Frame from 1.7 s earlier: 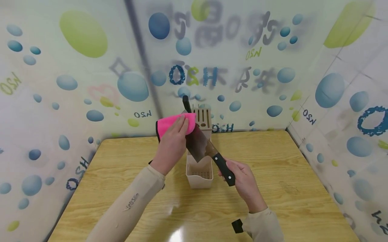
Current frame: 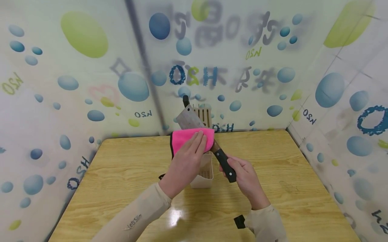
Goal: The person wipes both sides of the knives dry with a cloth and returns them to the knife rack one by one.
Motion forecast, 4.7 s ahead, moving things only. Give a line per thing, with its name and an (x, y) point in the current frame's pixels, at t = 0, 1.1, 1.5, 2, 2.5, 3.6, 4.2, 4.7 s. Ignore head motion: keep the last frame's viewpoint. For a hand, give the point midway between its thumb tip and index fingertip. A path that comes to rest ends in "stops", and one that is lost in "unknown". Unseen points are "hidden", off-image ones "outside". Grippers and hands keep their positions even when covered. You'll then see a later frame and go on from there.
pink cloth with black trim: (191, 141) (202, 149) (203, 150) (201, 145) (195, 141) (193, 144) (197, 149) (195, 149)
cleaver with black handle: (206, 142) (209, 139) (211, 138) (213, 137) (213, 139) (210, 136) (208, 138) (207, 139)
left hand: (200, 144) (214, 156) (215, 157) (213, 152) (207, 144) (206, 149) (211, 157) (210, 155)

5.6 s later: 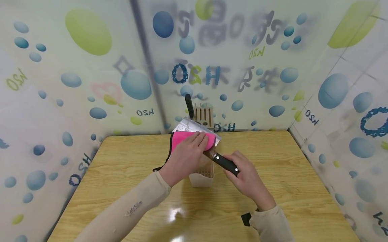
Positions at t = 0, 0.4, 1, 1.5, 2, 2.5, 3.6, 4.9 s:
pink cloth with black trim: (189, 143) (184, 140) (177, 136) (171, 133) (169, 129) (175, 131) (189, 139) (172, 130)
left hand: (201, 144) (195, 139) (186, 134) (181, 130) (178, 126) (185, 131) (201, 145) (181, 131)

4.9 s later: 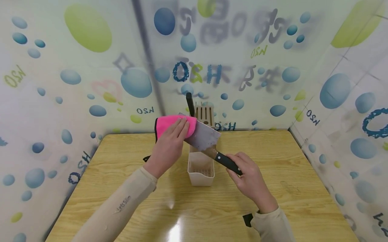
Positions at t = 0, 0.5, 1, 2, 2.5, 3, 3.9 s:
pink cloth with black trim: (173, 129) (178, 133) (189, 140) (204, 149) (200, 146) (191, 138) (199, 142)
left hand: (182, 130) (188, 136) (200, 145) (216, 160) (213, 158) (203, 148) (211, 154)

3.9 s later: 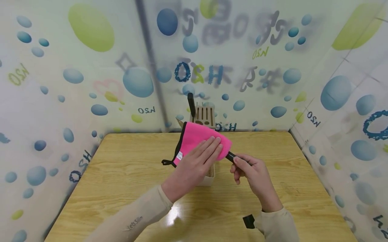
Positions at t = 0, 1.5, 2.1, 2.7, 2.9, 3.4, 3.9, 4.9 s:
pink cloth with black trim: (200, 142) (192, 136) (181, 129) (180, 130) (184, 131) (190, 136) (193, 141) (162, 147)
cleaver with black handle: (212, 145) (209, 146) (211, 148) (211, 148) (210, 148) (210, 146) (211, 144) (217, 138)
left hand: (212, 154) (202, 144) (190, 134) (189, 135) (192, 137) (198, 143) (199, 149) (168, 150)
right hand: (229, 159) (231, 164) (232, 165) (232, 164) (231, 164) (231, 162) (232, 160) (238, 156)

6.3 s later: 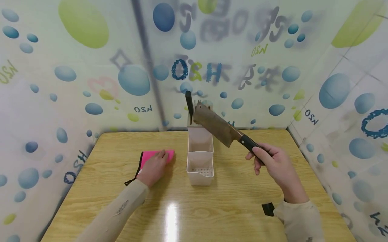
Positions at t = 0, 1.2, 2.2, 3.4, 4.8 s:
cleaver with black handle: (227, 131) (235, 122) (236, 116) (226, 106) (218, 100)
left hand: (162, 159) (186, 144) (192, 147) stops
right hand: (247, 149) (253, 136) (253, 124) (243, 100) (225, 86)

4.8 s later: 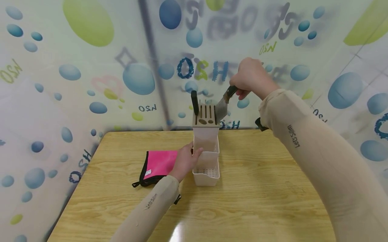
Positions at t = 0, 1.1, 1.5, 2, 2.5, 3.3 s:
cleaver with black handle: (226, 100) (221, 97) (220, 101) (219, 104) (218, 106) (218, 107)
right hand: (233, 85) (223, 84) (221, 85) (219, 91) stops

